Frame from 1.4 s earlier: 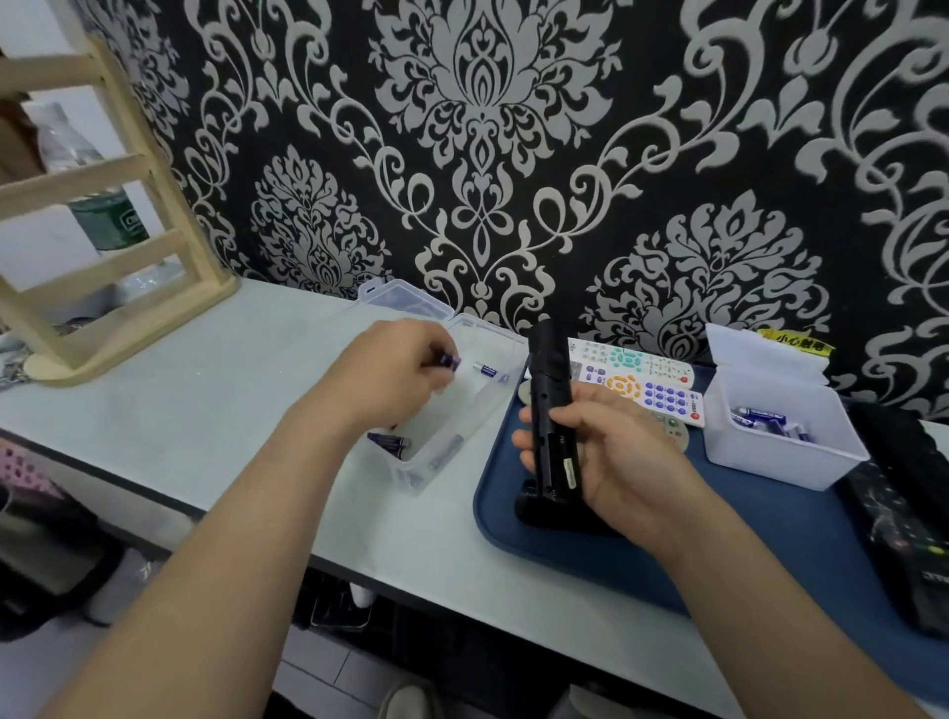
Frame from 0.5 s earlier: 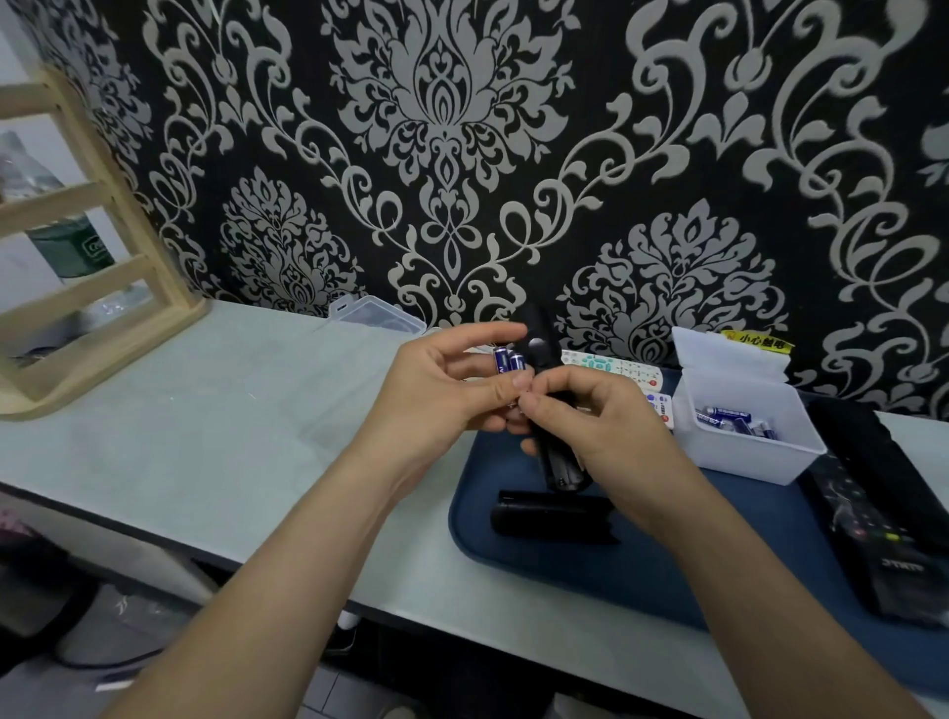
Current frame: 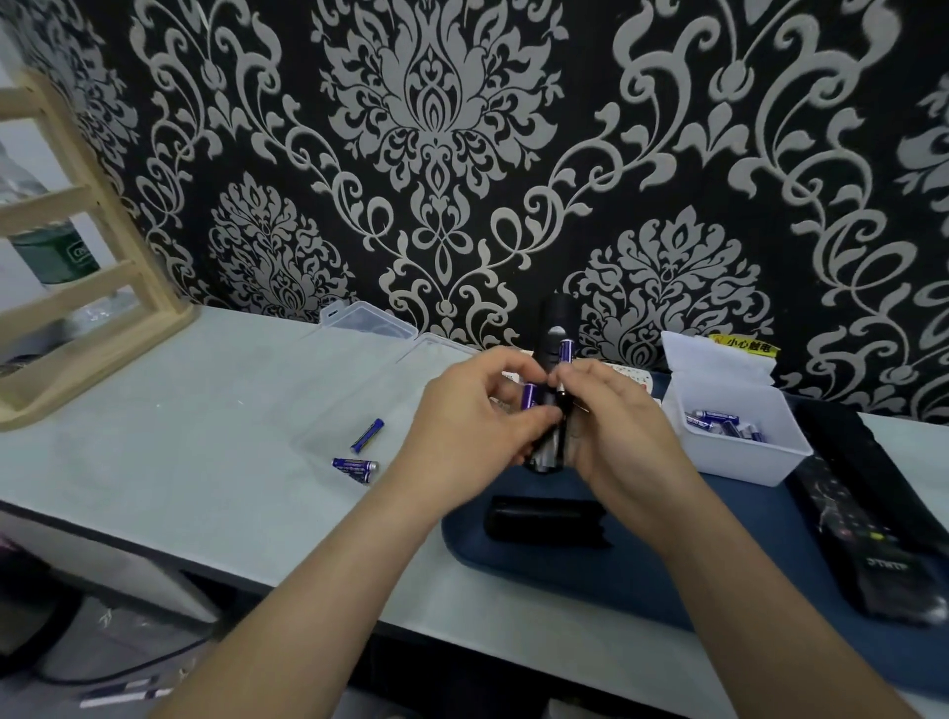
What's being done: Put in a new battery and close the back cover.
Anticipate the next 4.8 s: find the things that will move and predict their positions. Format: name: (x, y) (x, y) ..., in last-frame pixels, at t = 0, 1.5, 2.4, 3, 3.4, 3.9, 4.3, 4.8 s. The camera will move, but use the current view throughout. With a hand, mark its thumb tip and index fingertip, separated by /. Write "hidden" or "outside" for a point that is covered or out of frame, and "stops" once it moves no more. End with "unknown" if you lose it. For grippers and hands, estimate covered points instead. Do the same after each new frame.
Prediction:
slim black remote control: (552, 383) (570, 355) (525, 352) (579, 376) (573, 379) (593, 368) (601, 353) (593, 380)
blue AAA battery: (528, 397) (550, 399) (547, 409) (544, 415) (549, 417) (555, 418) (560, 420) (591, 458)
blue AAA battery: (565, 360) (601, 343) (602, 341) (537, 403) (542, 395) (547, 403) (551, 409) (579, 454)
left hand: (553, 411)/(549, 382) (551, 428)/(520, 380) (524, 379)/(520, 367) (546, 437)/(573, 391) (532, 389)/(562, 368) (557, 392)/(592, 355) (546, 399)/(579, 358) (567, 447)/(590, 406)
right hand: (554, 364)/(545, 380) (586, 351)/(568, 349) (591, 353)/(573, 348) (564, 395)/(533, 386) (568, 363)/(566, 342) (551, 380)/(543, 371) (560, 372)/(563, 356) (562, 413)/(577, 371)

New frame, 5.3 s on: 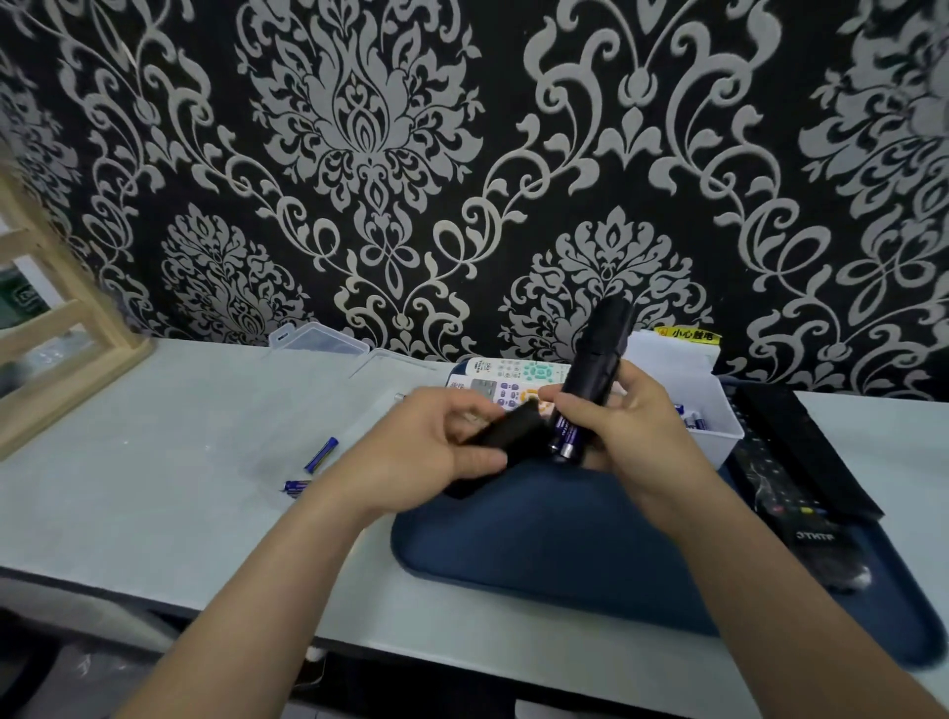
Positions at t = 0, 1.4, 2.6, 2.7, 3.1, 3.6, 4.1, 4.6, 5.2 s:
slim black remote control: (592, 378) (571, 376) (553, 422) (555, 424) (556, 417) (561, 438) (564, 435) (616, 374) (801, 432)
long black battery cover: (497, 443) (536, 407) (541, 457) (543, 459) (541, 452) (548, 483) (551, 474) (584, 405) (827, 477)
left hand: (502, 459)/(518, 432) (540, 430)/(541, 389) (541, 507)/(558, 392) (548, 506)/(564, 391) (543, 507)/(559, 390) (572, 570)/(609, 426) (569, 561)/(590, 390) (581, 451)/(593, 365) (861, 571)/(828, 509)
right hand: (548, 394)/(560, 366) (612, 326)/(608, 302) (567, 364)/(543, 357) (567, 363)/(544, 351) (572, 359)/(554, 346) (581, 348)/(552, 341) (597, 344)/(565, 334) (658, 322)/(655, 286) (849, 399)/(821, 359)

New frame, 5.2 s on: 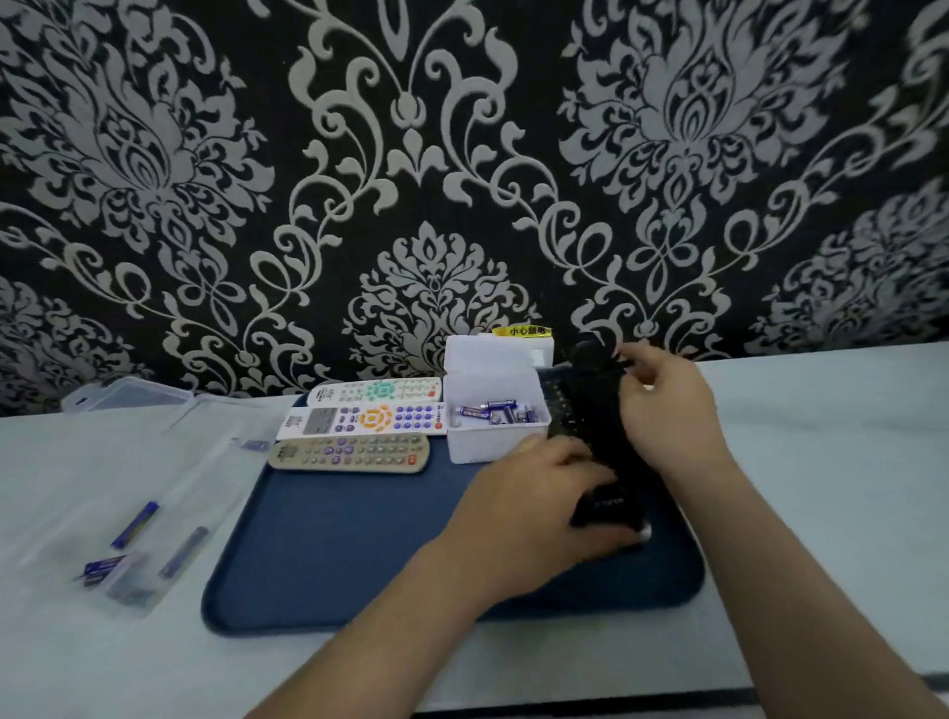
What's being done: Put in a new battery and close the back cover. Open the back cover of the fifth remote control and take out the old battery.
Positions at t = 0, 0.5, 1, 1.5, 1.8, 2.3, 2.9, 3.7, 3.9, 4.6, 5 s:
slim black remote control: (599, 411) (580, 411) (583, 429) stops
beige remote control with black back: (350, 454) (350, 454) (363, 462) (305, 527) (320, 439) (364, 385) (380, 381) (392, 390) (390, 395) (397, 395) (372, 377)
small black battery cover with white label: hidden hidden hidden hidden hidden (367, 410) (389, 411) (402, 434) (404, 444) (332, 495) hidden
red and black AAA battery: hidden hidden hidden hidden hidden hidden hidden hidden hidden (401, 425) (378, 412)
left hand: (635, 528)/(618, 477) (585, 468)/(601, 463) (383, 463)/(389, 442) (359, 519)/(353, 490) (361, 448)/(361, 402) (356, 418)/(364, 403) (388, 419)/(379, 397) (413, 448)/(409, 396) (403, 435)/(409, 436) (313, 435)/(336, 418) (375, 432)/(375, 405)
right hand: (627, 375)/(609, 342) (600, 390)/(588, 386) (439, 425)/(413, 405) (365, 486)/(343, 429) (314, 424)/(304, 427) (378, 395)/(356, 376) (403, 384)/(361, 373) (420, 418)/(368, 382) (406, 413)/(373, 382) (399, 360)/(388, 353) (388, 384)/(359, 367)

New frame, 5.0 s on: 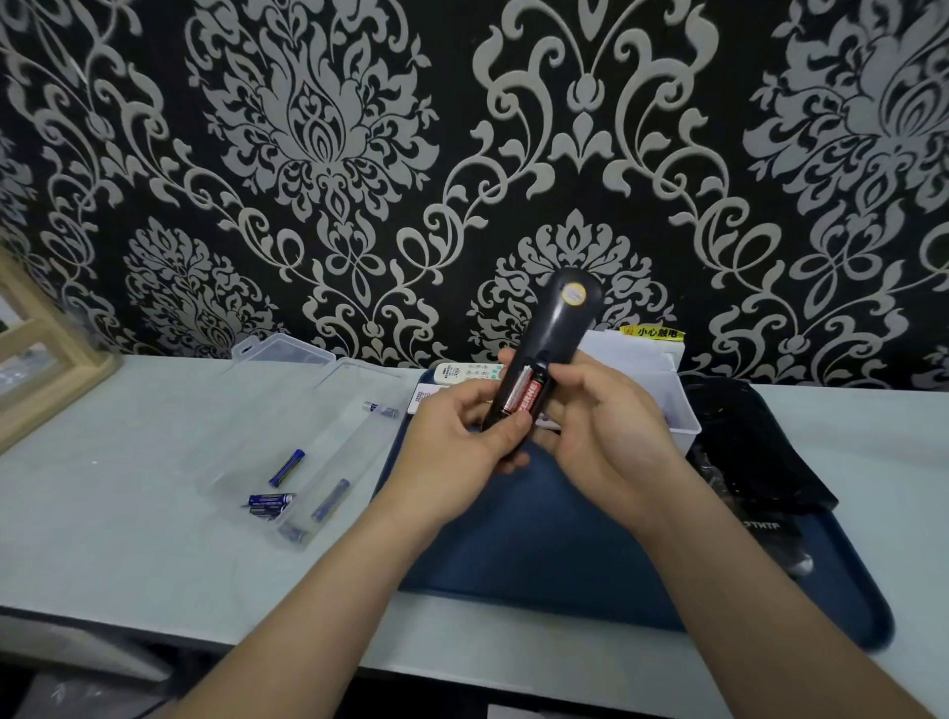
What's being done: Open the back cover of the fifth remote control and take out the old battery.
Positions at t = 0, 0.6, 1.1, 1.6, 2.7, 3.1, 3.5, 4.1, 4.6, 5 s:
beige remote control with black back: (540, 360) (549, 362) (543, 361) (530, 375) (528, 381) (515, 395) (520, 397) (509, 357) (602, 338) (587, 337)
red and black AAA battery: (529, 396) (540, 402) (548, 393) (530, 402) (528, 399) (487, 388) (440, 411) hidden hidden hidden
left hand: (525, 415)/(526, 388) (541, 420)/(537, 366) (527, 404)/(557, 400) (524, 420)/(521, 376) (522, 421)/(538, 393) (516, 374)/(520, 364) (458, 367)/(468, 373) (463, 349)/(472, 369) (639, 371)/(647, 360) (624, 376)/(627, 364)
right hand: (543, 369)/(513, 349) (541, 382)/(496, 366) (554, 348)/(516, 348) (543, 360)/(497, 357) (537, 369)/(495, 365) (521, 378)/(479, 379) (533, 390)/(487, 391) (554, 389)/(531, 366) (652, 367)/(619, 347) (635, 364)/(609, 340)

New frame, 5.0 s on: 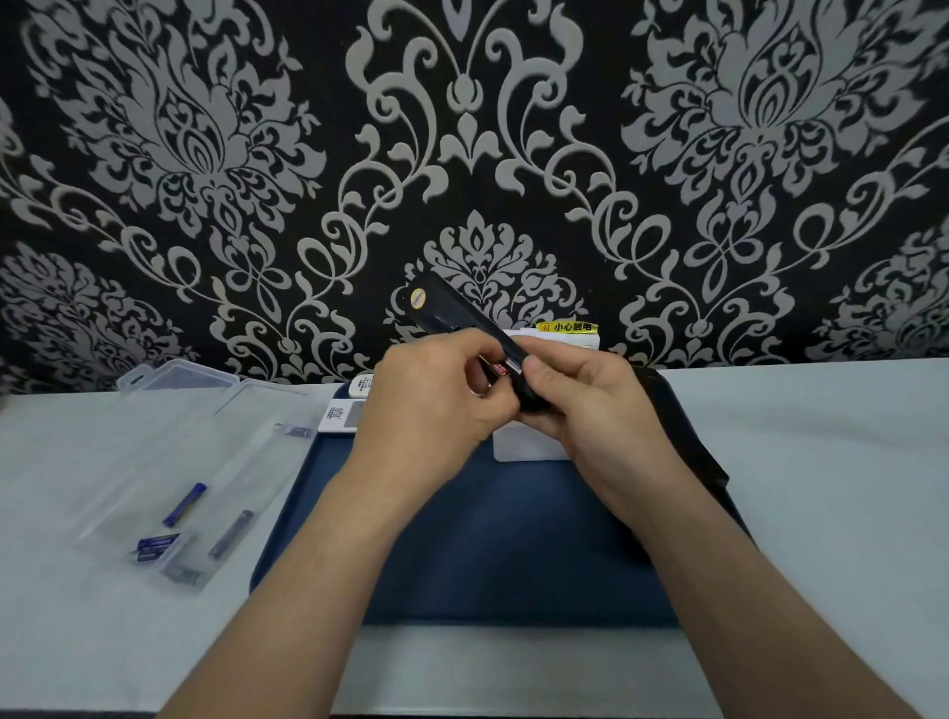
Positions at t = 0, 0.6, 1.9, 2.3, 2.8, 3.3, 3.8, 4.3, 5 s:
beige remote control with black back: (479, 340) (428, 346) (424, 339) (417, 340) (434, 334) (404, 332) (428, 371) (397, 378) (375, 389)
red and black AAA battery: hidden hidden (390, 358) (395, 362) (401, 367) (388, 372) (374, 376) (361, 381) (346, 383)
left hand: (511, 376)/(513, 365) (423, 352)/(436, 341) (442, 361)/(421, 340) (399, 328)/(419, 357) (430, 343)/(443, 352) (376, 327)/(400, 360) (433, 375)/(440, 381) (412, 387)/(385, 371) (390, 398)/(375, 374)
right hand: (526, 363)/(503, 340) (484, 367)/(462, 348) (472, 374)/(441, 353) (457, 362)/(450, 326) (455, 383)/(447, 358) (451, 376)/(457, 330) (449, 378)/(445, 335) (415, 405)/(396, 357) (391, 417)/(372, 362)

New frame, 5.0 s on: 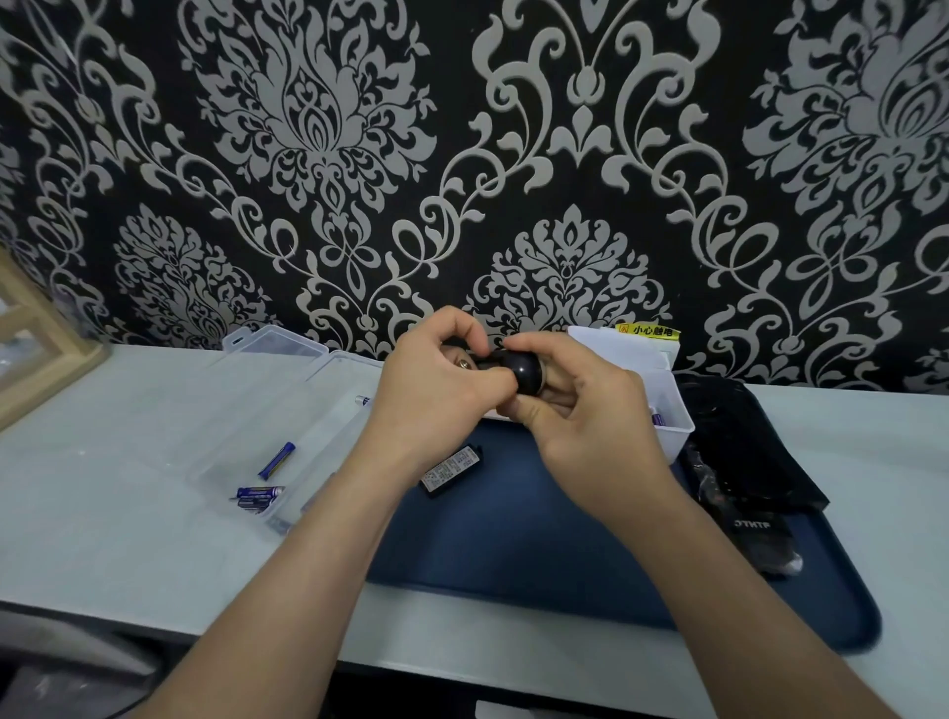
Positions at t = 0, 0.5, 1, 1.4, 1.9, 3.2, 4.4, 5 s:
beige remote control with black back: (489, 371) (504, 351) (506, 358) (500, 370) (498, 381) (520, 371) (537, 423) (537, 421)
red and black AAA battery: (461, 362) (466, 364) (470, 367) (474, 369) (470, 373) (479, 374) (491, 395) (510, 381)
left hand: (502, 381)/(487, 356) (518, 356)/(526, 328) (530, 370)/(523, 348) (526, 394)/(513, 365) (522, 413)/(509, 386) (520, 387)/(531, 371) (547, 351)/(531, 384) (550, 344)/(515, 373)
right hand: (497, 400)/(498, 343) (554, 362)/(558, 311) (533, 379)/(535, 328) (516, 394)/(518, 343) (515, 410)/(514, 361) (526, 394)/(525, 346) (542, 383)/(552, 367) (541, 364)/(539, 353)

